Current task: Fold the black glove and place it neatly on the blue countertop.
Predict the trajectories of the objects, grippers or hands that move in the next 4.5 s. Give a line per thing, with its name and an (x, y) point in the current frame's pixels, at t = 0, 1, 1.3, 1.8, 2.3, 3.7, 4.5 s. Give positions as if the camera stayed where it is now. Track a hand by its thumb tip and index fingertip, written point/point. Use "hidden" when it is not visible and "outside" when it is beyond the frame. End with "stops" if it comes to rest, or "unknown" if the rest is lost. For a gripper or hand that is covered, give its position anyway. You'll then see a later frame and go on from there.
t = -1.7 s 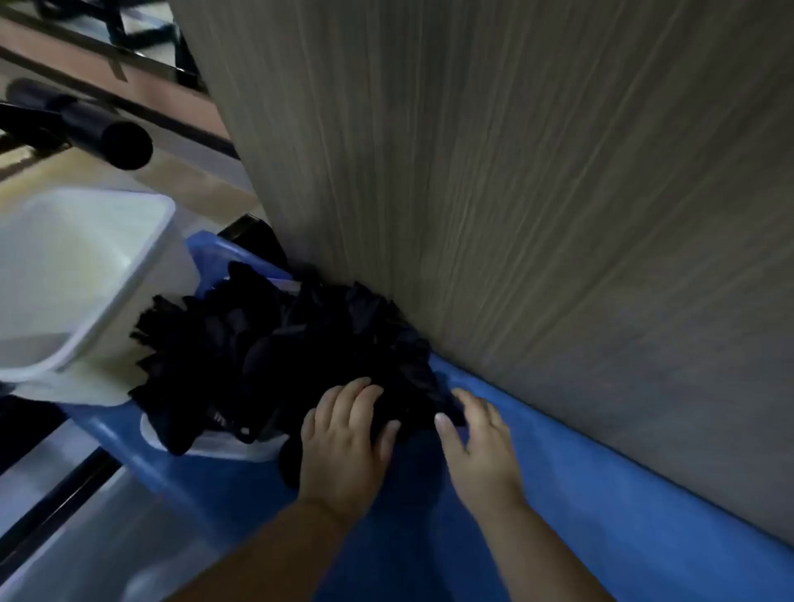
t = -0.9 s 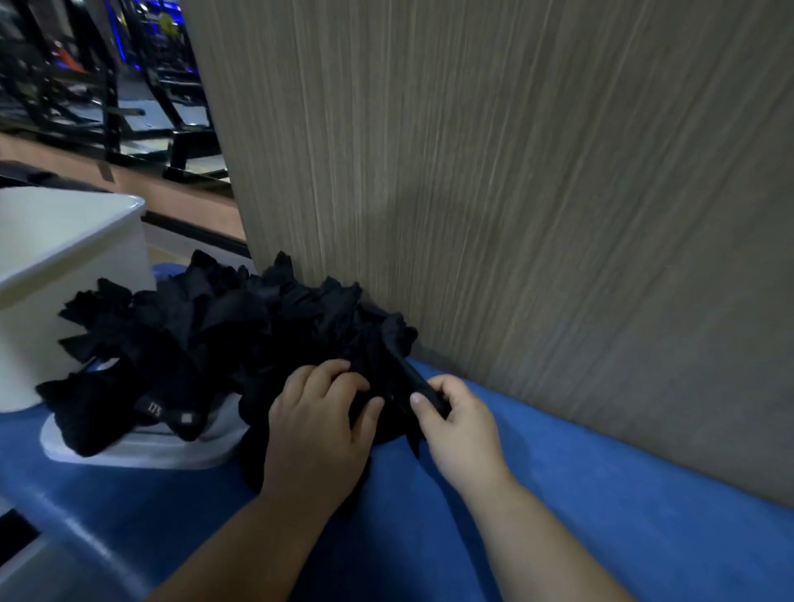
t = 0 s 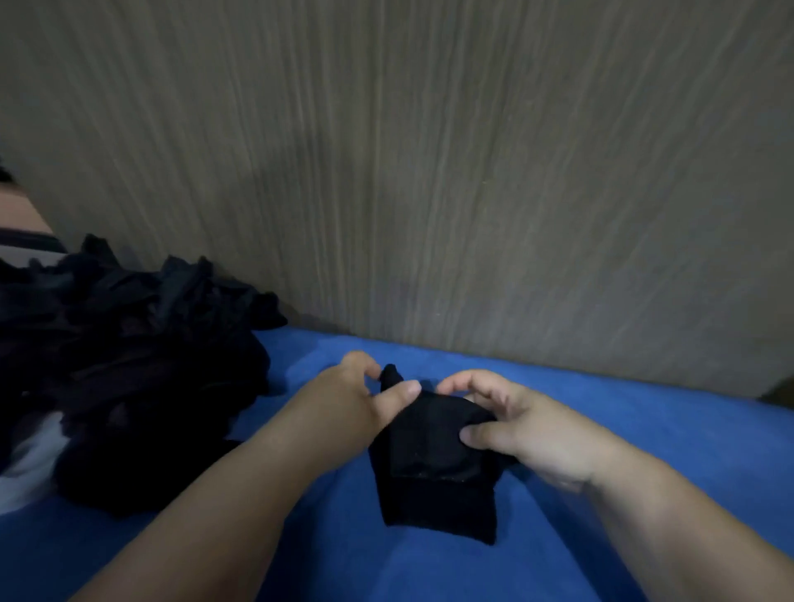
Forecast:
black fingerless glove: (434, 457) (462, 463) (461, 485) (465, 502) (453, 499) (465, 419) (465, 419)
left hand: (415, 382)/(383, 376) (444, 406)/(437, 355) (449, 417)/(424, 352) (471, 461)/(451, 400) (456, 469)/(438, 400) (214, 417)/(211, 383) (219, 365)/(220, 390)
right hand: (459, 442)/(431, 397) (483, 427)/(469, 411) (478, 429)/(472, 423) (470, 454)/(462, 392) (464, 458)/(453, 397) (274, 378)/(278, 367) (294, 355)/(290, 357)

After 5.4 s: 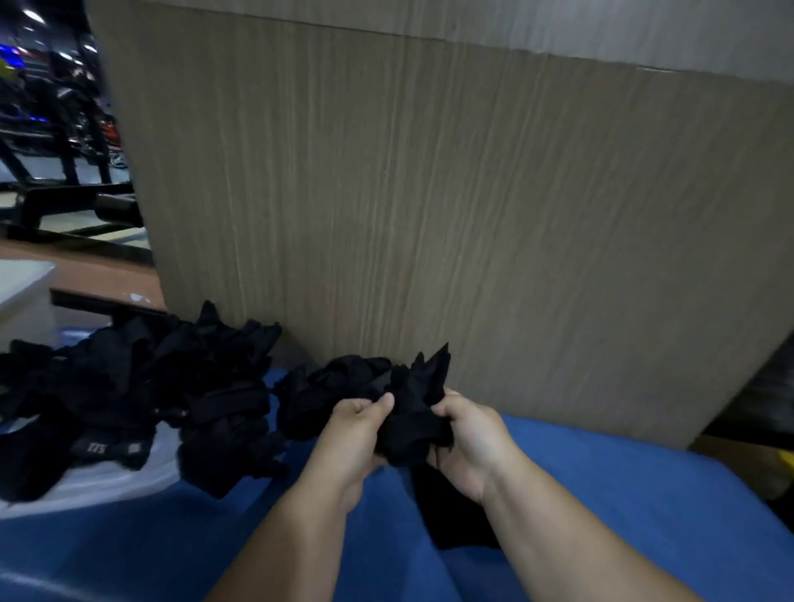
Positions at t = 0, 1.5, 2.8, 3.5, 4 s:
black fingerless glove: (453, 515) (429, 468) (407, 481) stops
black fingerless glove: (416, 410) (562, 506) (536, 512) stops
left hand: (391, 394)/(395, 408) (498, 484)/(483, 448) (532, 525)/(531, 466) (533, 526)/(543, 489) (533, 529)/(542, 493)
right hand: (433, 417)/(407, 391) (581, 482)/(570, 475) (545, 520)/(564, 509) (548, 517)/(558, 518) (548, 495)/(532, 460)

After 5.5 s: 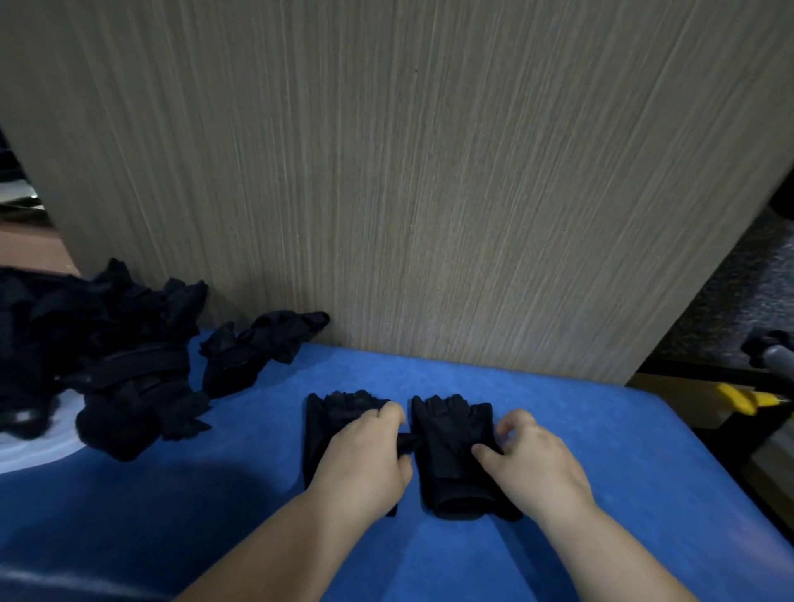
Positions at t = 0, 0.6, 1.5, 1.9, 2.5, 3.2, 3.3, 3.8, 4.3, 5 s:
black fingerless glove: (337, 428) (359, 425) (366, 489) stops
black fingerless glove: (459, 456) (463, 458) (443, 455) (421, 447) (386, 436) (384, 420) (383, 417) (370, 424) stops
left hand: (410, 439)/(407, 413) (402, 432)/(422, 411) (399, 432)/(423, 425) (408, 391)/(406, 433) (367, 385)/(363, 406) (362, 414)/(369, 401) (359, 414)/(367, 400) (337, 409)/(324, 373) (339, 419)/(331, 390) (316, 453)/(356, 431)
right hand: (475, 440)/(497, 430) (476, 439)/(495, 420) (447, 424)/(464, 392) (411, 409)/(431, 372) (404, 428)/(391, 398) (398, 413)/(417, 381) (397, 404)/(416, 379) (393, 413)/(403, 384) (387, 426)/(389, 418) (414, 471)/(388, 439)

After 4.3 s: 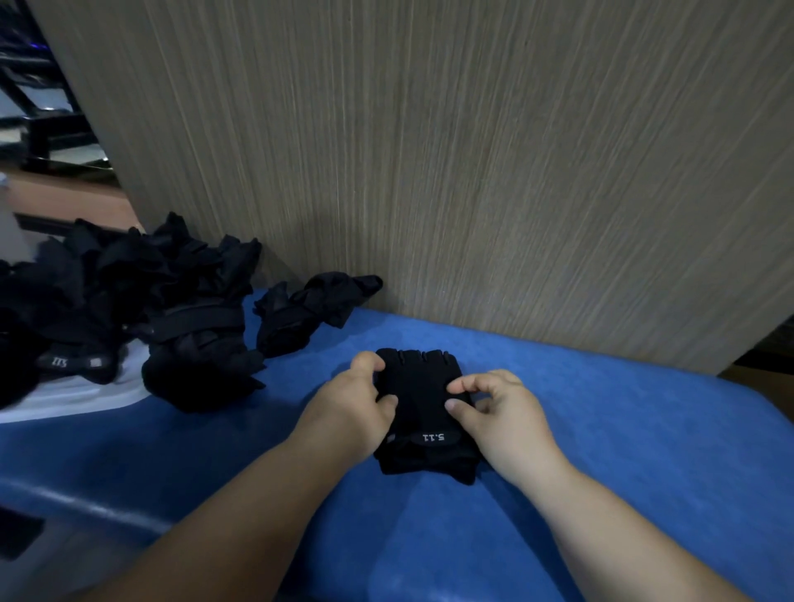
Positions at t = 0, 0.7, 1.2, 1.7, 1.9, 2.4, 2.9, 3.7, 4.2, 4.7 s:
black fingerless glove: (422, 463) (424, 460) (431, 411) (447, 399) (453, 398) (459, 409) (460, 414) (451, 411) (479, 390) (503, 356)
black fingerless glove: (419, 400) (422, 395) (429, 377) (453, 367) (457, 362) (462, 377) (461, 399) (464, 403) (495, 388) (517, 354)
left hand: (394, 388)/(385, 358) (370, 421)/(411, 403) (398, 407)/(416, 407) (397, 423)/(423, 385) (444, 403)/(429, 385) (436, 376)/(419, 354) (456, 400)/(448, 353) (429, 390)/(434, 358) (475, 389)/(481, 353) (497, 372)/(498, 333)
right hand: (444, 401)/(447, 392) (473, 451)/(444, 414) (470, 425)/(459, 416) (469, 406)/(479, 414) (472, 396)/(482, 410) (478, 395)/(491, 354) (467, 400)/(457, 365) (475, 445)/(456, 399) (491, 421)/(480, 385) (526, 373)/(508, 339)

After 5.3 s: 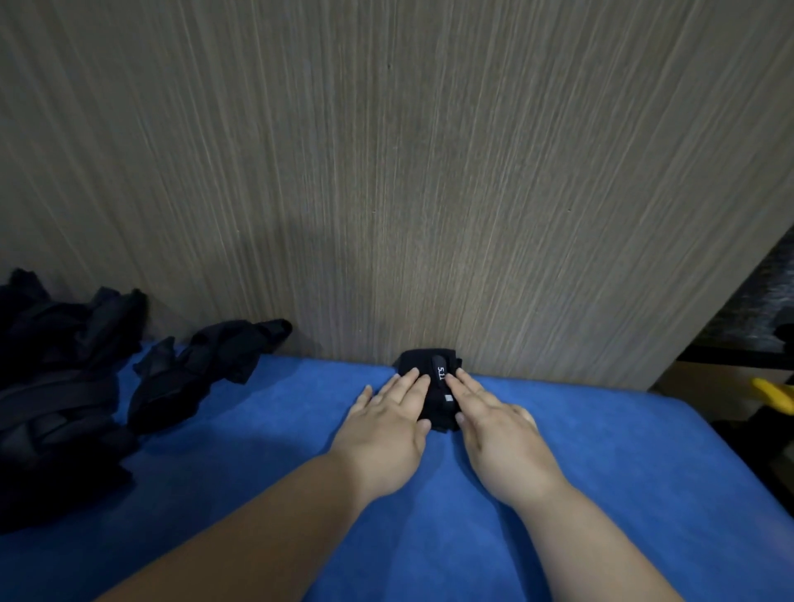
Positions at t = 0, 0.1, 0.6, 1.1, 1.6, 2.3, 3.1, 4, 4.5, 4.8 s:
black fingerless glove: (232, 349) (232, 349) (232, 349) (232, 349) (211, 351) (290, 412) (354, 514) (382, 548) (378, 541) (370, 542)
left hand: (425, 412)/(425, 366) (427, 413)/(424, 365) (393, 423)/(381, 377) (219, 416)/(207, 379) (173, 409)/(159, 368) (268, 423)/(266, 408) (345, 488)/(367, 465) (336, 490)/(343, 438) (337, 457)/(352, 437) (357, 489)/(366, 457)
right hand: (463, 408)/(446, 365) (460, 409)/(445, 365) (453, 410)/(443, 359) (273, 409)/(270, 378) (201, 366)/(195, 325) (278, 388)/(296, 408) (370, 506)/(359, 435) (387, 518)/(413, 447) (382, 507)/(393, 426) (356, 553)/(377, 455)

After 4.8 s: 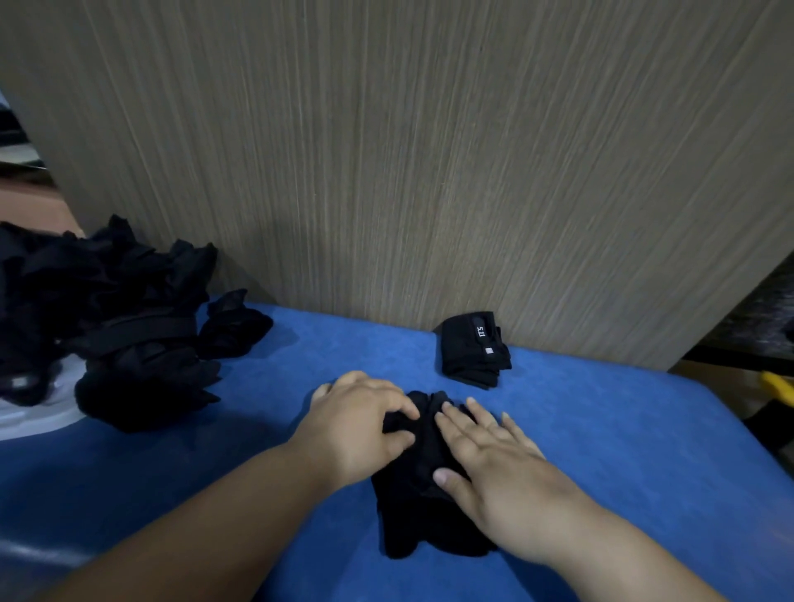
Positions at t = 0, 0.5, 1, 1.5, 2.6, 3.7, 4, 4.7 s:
black fingerless glove: (424, 472) (423, 456) (418, 456) (429, 461) (434, 459) (416, 465) (416, 463) (418, 483)
left hand: (417, 425)/(422, 400) (347, 394)/(350, 400) (387, 414)/(377, 408) (407, 429)/(402, 407) (431, 445)/(434, 404) (401, 457)/(411, 394) (407, 457)/(408, 399) (265, 345)/(255, 323)
right hand: (430, 465)/(433, 399) (433, 434)/(439, 381) (429, 456)/(407, 413) (435, 438)/(425, 396) (446, 451)/(434, 439) (424, 476)/(400, 422) (430, 481)/(396, 420) (301, 345)/(295, 333)

